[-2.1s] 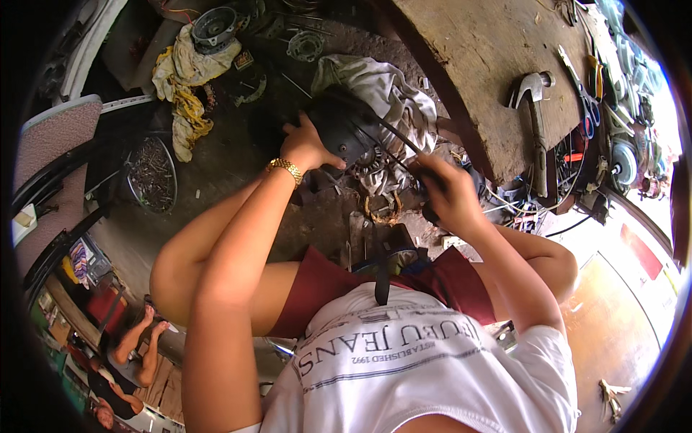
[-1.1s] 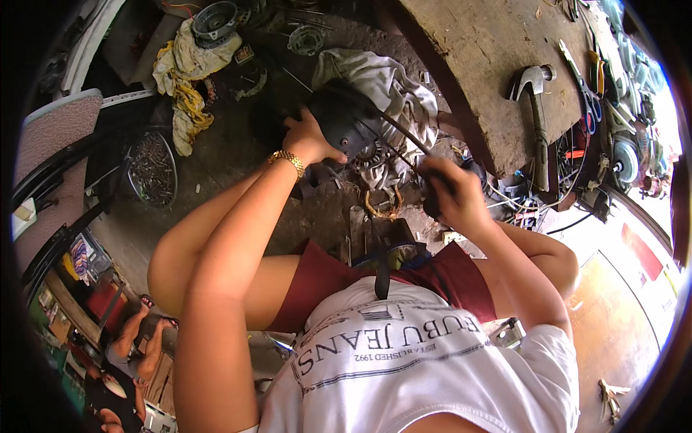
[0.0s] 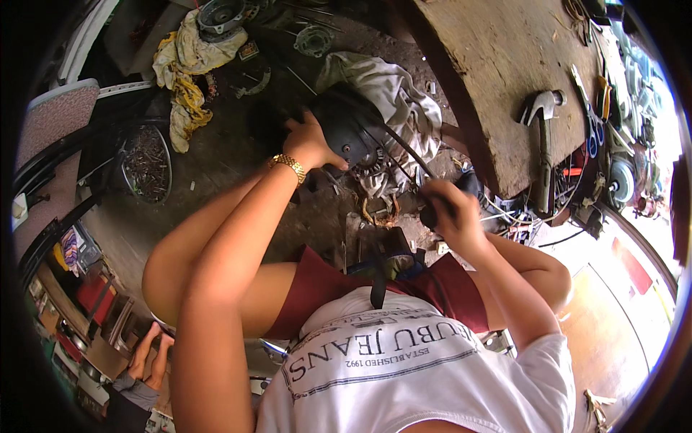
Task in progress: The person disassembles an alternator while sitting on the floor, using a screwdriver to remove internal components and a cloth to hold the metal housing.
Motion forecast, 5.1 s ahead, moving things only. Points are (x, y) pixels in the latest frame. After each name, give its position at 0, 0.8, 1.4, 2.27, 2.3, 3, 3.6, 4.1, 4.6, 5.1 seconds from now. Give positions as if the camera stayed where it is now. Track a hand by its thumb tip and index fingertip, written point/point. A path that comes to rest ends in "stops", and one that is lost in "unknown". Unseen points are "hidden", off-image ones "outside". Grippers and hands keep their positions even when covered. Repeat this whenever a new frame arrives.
black hacksaw: (400, 165) (362, 121) (351, 92) (354, 103) (342, 91) (377, 130) (400, 140) (402, 142) (403, 145) (399, 147)
left hand: (342, 169)/(298, 106) (337, 163)/(298, 108) (335, 153)/(299, 96) (350, 158)/(314, 98) (354, 159)/(318, 98) (340, 157)/(304, 103) (336, 149)/(302, 108) (336, 148)/(304, 106) stops
right hand: (435, 196)/(423, 183) (396, 150)/(386, 135) (372, 118)/(371, 90) (396, 139)/(384, 116) (381, 124)/(370, 103) (411, 155)/(399, 128) (438, 170)/(428, 143) (442, 169)/(429, 142) (442, 182)/(429, 156) (433, 177)/(422, 153)

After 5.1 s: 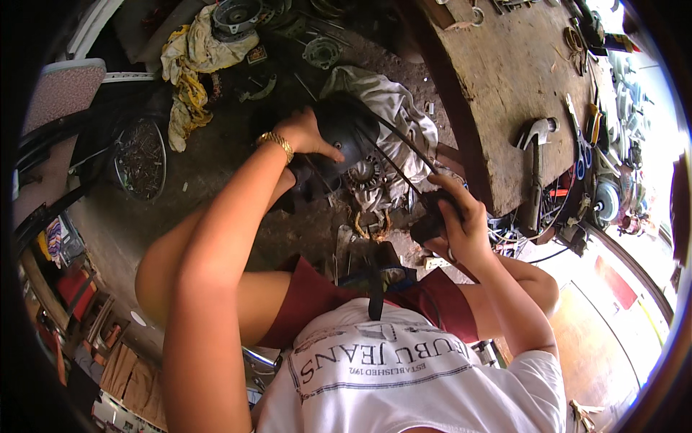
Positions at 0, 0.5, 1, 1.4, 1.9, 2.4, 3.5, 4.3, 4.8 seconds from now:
black hacksaw: (405, 165) (400, 156) (398, 157) (379, 133) (373, 129) (368, 124) (400, 165) (339, 90) (436, 207)
left hand: (339, 161)/(307, 113) (337, 161)/(306, 111) (333, 160)/(305, 113) (337, 159)/(306, 118) (338, 160)/(308, 119) (336, 161)/(307, 115) (340, 159)/(303, 116) (335, 157)/(309, 114) (328, 150)/(300, 112)
right hand: (436, 195)/(427, 172) (432, 188)/(421, 163) (430, 188)/(419, 164) (411, 168)/(403, 144) (404, 164)/(396, 139) (403, 156)/(395, 130) (435, 196)/(425, 174) (373, 120)/(370, 94) (439, 250)/(453, 224)

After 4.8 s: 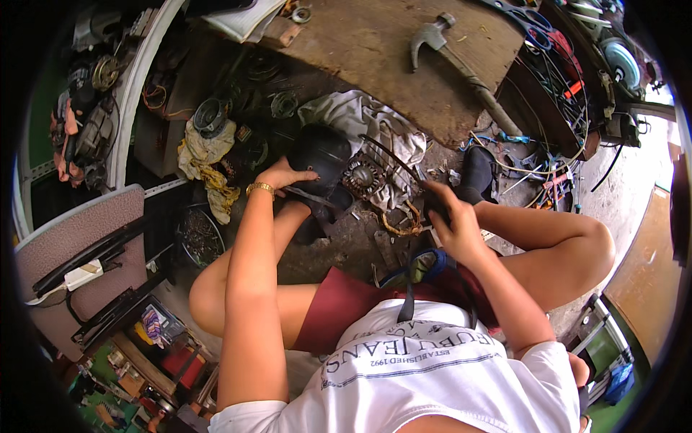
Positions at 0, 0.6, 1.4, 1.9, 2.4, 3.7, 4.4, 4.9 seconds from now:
black hacksaw: (402, 175) (419, 179) (409, 170) (390, 166) (398, 161) (363, 175) stops
black cylindrical alternator housing: (319, 158) (312, 162) (315, 161) (311, 157) (320, 151) (334, 159) stops
left hand: (316, 177)/(291, 159) (298, 171)/(277, 156) (292, 160)/(281, 157) (290, 171)/(271, 171) (314, 175)/(299, 161) (307, 161)/(301, 153) (325, 163)/(307, 155) (344, 193)/(297, 158)
right hand: (432, 214)/(427, 182) (424, 212)/(432, 177) (424, 209)/(432, 175) (413, 189)/(421, 164) (419, 179)/(428, 165) (412, 193)/(399, 170) (400, 186)/(384, 166) (401, 189)/(383, 168)

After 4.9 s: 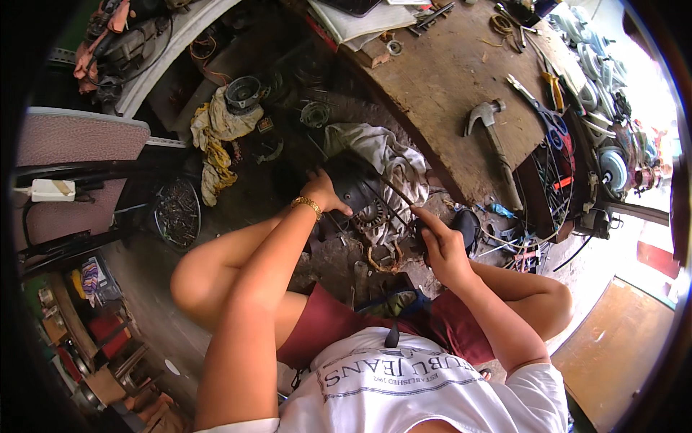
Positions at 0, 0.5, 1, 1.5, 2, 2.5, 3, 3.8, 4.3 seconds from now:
black hacksaw: (387, 201) (387, 196) (386, 197) (392, 203) (394, 204) (390, 197) (388, 205) (382, 191) (377, 190)
right hand: (419, 227)/(410, 205) (417, 216)/(408, 198) (421, 219)/(413, 202) (421, 224)/(412, 208) (424, 224)/(416, 208) (419, 220)/(412, 204) (418, 227)/(410, 212) (410, 214)/(403, 199) (404, 216)/(398, 201)

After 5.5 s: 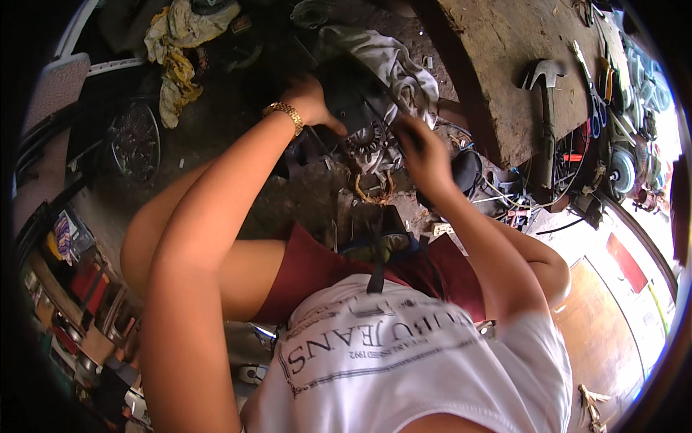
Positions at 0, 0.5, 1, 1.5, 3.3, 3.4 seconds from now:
black hacksaw: (368, 102) (363, 92) (362, 83) (360, 78) (354, 57) (349, 55)
black cylindrical alternator housing: (348, 96) (347, 95) (348, 95) (343, 91) (323, 86) (320, 84)
left hand: (339, 133)/(306, 74) (336, 131)/(305, 82) (336, 125)/(309, 79) (332, 122)/(307, 82) (284, 76)/(280, 78) (283, 77)/(280, 79)
right hand: (403, 135)/(398, 119) (396, 127)/(390, 111) (395, 116)/(391, 101) (387, 112)/(381, 95) (373, 83)/(379, 65) (368, 84)/(376, 65)

